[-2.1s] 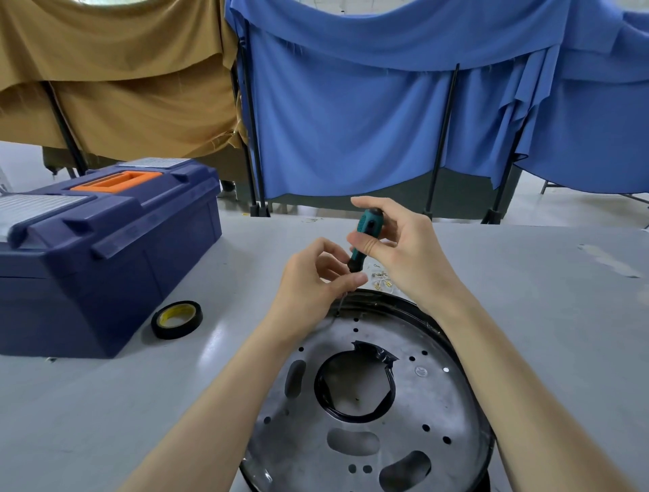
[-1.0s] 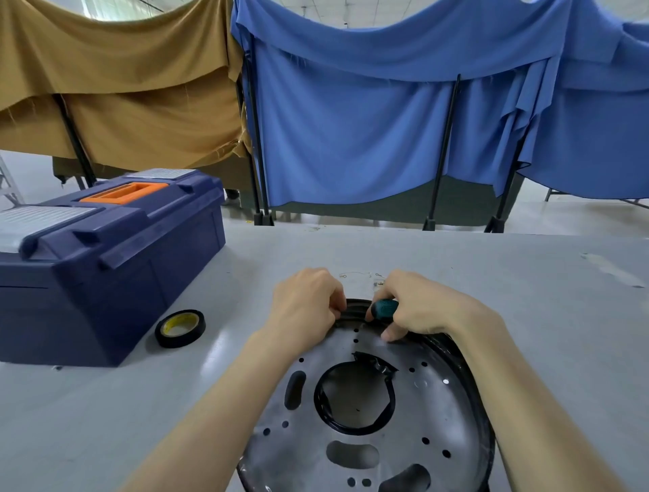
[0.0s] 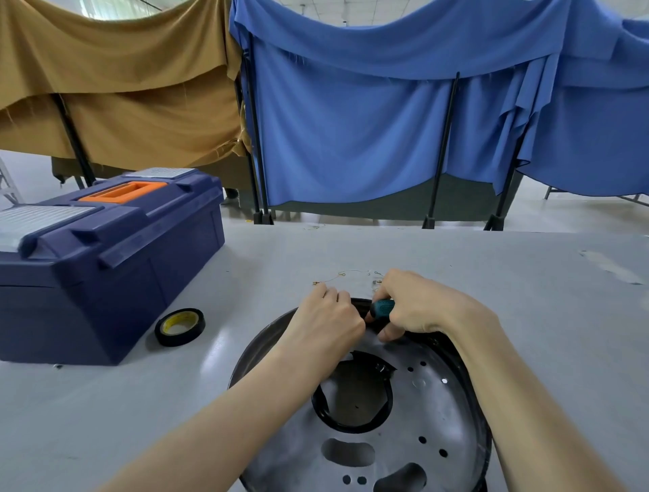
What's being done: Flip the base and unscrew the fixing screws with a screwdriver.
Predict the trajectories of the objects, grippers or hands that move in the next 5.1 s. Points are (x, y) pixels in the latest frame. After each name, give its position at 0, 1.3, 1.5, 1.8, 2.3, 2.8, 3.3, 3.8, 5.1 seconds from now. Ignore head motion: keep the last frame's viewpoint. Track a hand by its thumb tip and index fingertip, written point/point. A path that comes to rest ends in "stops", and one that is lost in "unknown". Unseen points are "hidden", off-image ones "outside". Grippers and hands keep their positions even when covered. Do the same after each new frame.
green-handled screwdriver: (382, 307) (382, 308) (382, 309) (383, 309) (383, 308) (382, 309) (382, 308) (403, 265) (466, 295)
left hand: (328, 320)/(335, 325) (317, 334)/(323, 341) (341, 307)/(349, 311) (332, 307)/(348, 308) (323, 306)/(345, 306) (322, 307)/(338, 309) (315, 299)/(341, 296) (349, 267)/(360, 272) (335, 317)/(324, 283)
right hand: (378, 337)/(375, 319) (380, 339)/(385, 323) (378, 339)/(383, 324) (378, 340)/(383, 325) (378, 338)/(383, 322) (378, 339)/(376, 324) (377, 337)/(374, 324) (371, 291)/(378, 285) (441, 319)/(467, 328)

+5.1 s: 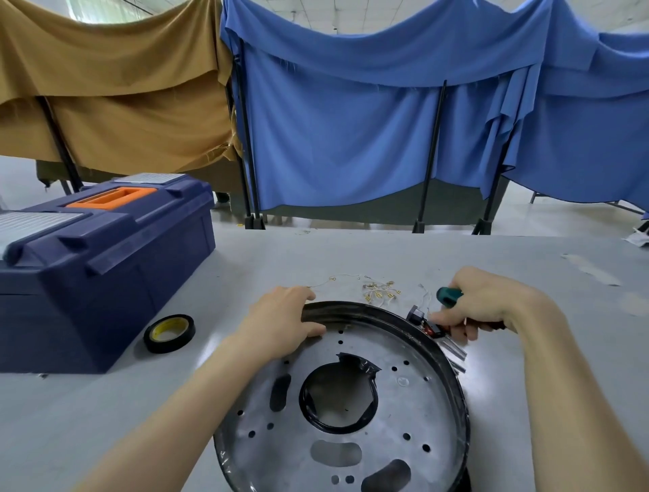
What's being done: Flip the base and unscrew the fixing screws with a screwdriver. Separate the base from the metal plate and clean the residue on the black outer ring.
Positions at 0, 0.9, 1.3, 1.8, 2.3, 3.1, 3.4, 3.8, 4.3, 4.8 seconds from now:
green-handled screwdriver: (451, 298) (463, 296) (464, 283) (444, 284) (437, 278) (418, 347) (420, 328) (422, 311) (438, 307) (433, 292)
round perforated metal plate: (342, 403) (358, 349) (310, 277) (255, 287) (257, 293) (247, 297) stops
black plastic base ring: (461, 481) (461, 481) (461, 481) (461, 481) (461, 481) (346, 424) (349, 415) (348, 406) (347, 378) (342, 354)
left hand: (325, 321)/(314, 287) (282, 287)/(267, 303) (228, 286)/(228, 299) (208, 305)/(204, 312) (211, 300)/(182, 307) (280, 350)/(283, 332) (276, 342)/(279, 324) (276, 332)/(275, 312) (274, 323)/(270, 318) (272, 341)/(261, 346)
right hand: (428, 322)/(453, 330) (423, 297)/(451, 295) (414, 255)/(427, 278) (397, 275)/(412, 288) (395, 281)/(414, 296) (419, 358)/(415, 359) (417, 340)/(411, 346) (406, 326)/(414, 334) (408, 314)/(414, 325) (408, 299)/(423, 313)

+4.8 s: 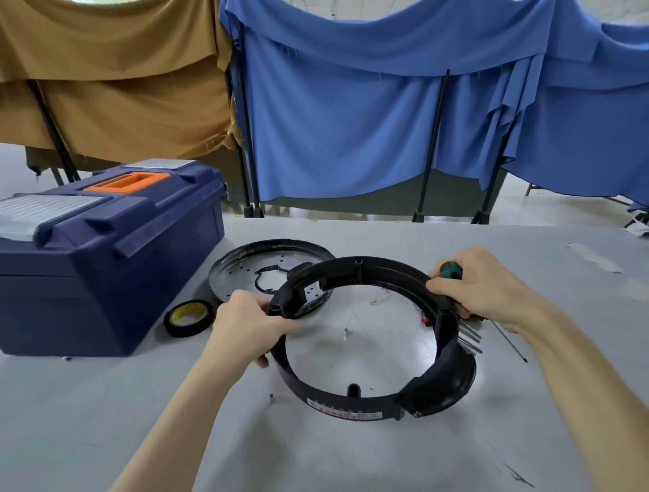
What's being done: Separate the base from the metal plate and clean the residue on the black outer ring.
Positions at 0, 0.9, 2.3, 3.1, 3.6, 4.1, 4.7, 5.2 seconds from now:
green-handled screwdriver: (454, 276) (426, 349) (370, 326) (375, 341) (301, 376) (349, 363) (433, 318) (433, 315)
black plastic base ring: (363, 337) (290, 302) (270, 302) (274, 302) (270, 292) (268, 293) (274, 290) (310, 273)
left hand: (297, 324)/(288, 329) (231, 316)/(224, 316) (214, 313)/(206, 313) (216, 312)/(212, 311) (219, 312)/(216, 308) (215, 316)/(213, 309) (222, 313)/(219, 309) (256, 306)/(248, 306)
right hand: (429, 284)/(443, 297) (445, 385)/(443, 382) (375, 328)/(371, 328) (375, 366)/(374, 366) (276, 393)/(276, 369) (373, 366)/(368, 370) (440, 340)/(441, 327) (395, 241)/(370, 267)

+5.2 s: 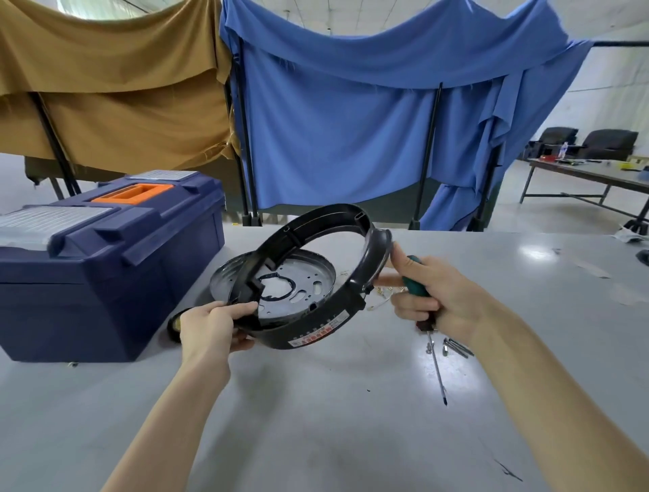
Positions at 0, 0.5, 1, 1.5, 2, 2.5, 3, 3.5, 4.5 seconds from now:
green-handled screwdriver: (425, 317) (411, 293) (416, 288) (425, 291) (431, 247) (387, 238) (372, 237) (369, 240) (363, 311)
black plastic base ring: (309, 276) (333, 263) (312, 246) (305, 267) (309, 278) (296, 234) (288, 225) (284, 230) (310, 258)
left hand: (256, 311)/(249, 311) (261, 252)/(285, 247) (273, 259)/(284, 272) (209, 250)/(234, 284) (225, 257)/(250, 276) (236, 234)/(256, 249) (263, 233)/(268, 239) (268, 236)/(270, 244) (332, 289)/(308, 281)
right hand: (388, 247)/(365, 272) (400, 217)/(404, 225) (411, 207)/(388, 223) (421, 225)/(410, 235) (453, 222)/(422, 244) (403, 215)/(388, 234) (395, 219)/(370, 233) (389, 221)/(367, 235) (366, 328)/(348, 321)

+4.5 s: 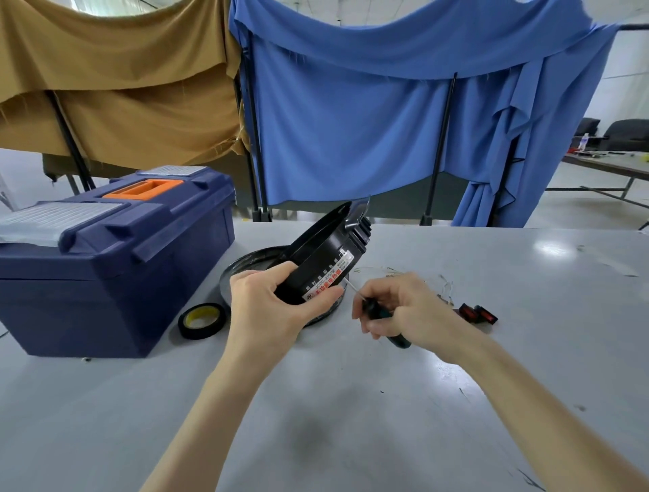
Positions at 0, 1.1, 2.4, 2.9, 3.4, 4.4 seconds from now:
green-handled screwdriver: (377, 311) (374, 298) (402, 299) (361, 294) (361, 292) (367, 299)
black plastic base ring: (322, 256) (309, 259) (303, 238) (299, 235) (300, 236) (330, 246)
left hand: (346, 289)/(321, 280) (368, 284)/(341, 286) (348, 289)/(314, 271) (340, 286)/(307, 258) (342, 285)/(309, 257) (319, 242)/(323, 274)
right hand: (380, 328)/(361, 321) (402, 310)/(377, 304) (378, 305)/(375, 310) (353, 290)/(351, 315) (349, 286)/(356, 313) (349, 308)/(358, 325)

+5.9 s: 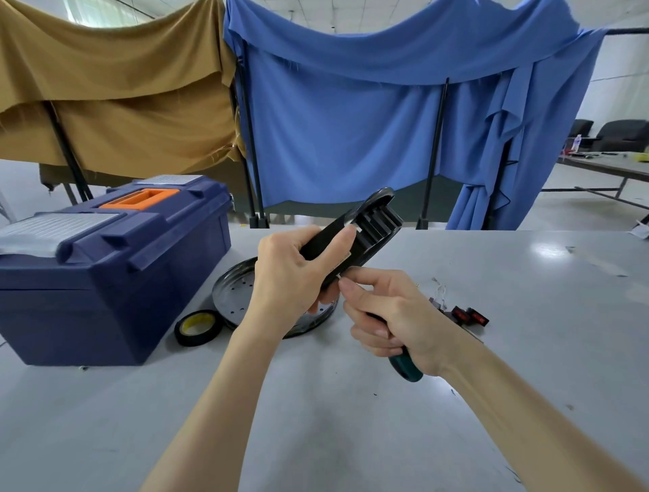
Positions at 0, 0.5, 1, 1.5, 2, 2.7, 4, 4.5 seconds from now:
green-handled screwdriver: (398, 355) (340, 283) (338, 294) (341, 294) (342, 292) (363, 335) (431, 254) (431, 326)
black plastic base ring: (347, 239) (343, 244) (330, 239) (321, 238) (325, 242) (335, 249) (346, 272) (342, 322)
left hand: (350, 227)/(334, 268) (345, 229)/(332, 269) (319, 216)/(306, 263) (310, 215)/(291, 264) (316, 219)/(311, 261) (333, 222)/(322, 264) (371, 302)/(346, 286) (377, 390)/(348, 367)
right hand: (338, 280)/(330, 306) (345, 281)/(334, 296) (335, 288)/(322, 294) (336, 287)/(321, 296) (337, 286)/(331, 302) (333, 290)/(349, 331) (431, 254)/(421, 288) (403, 280)/(392, 245)

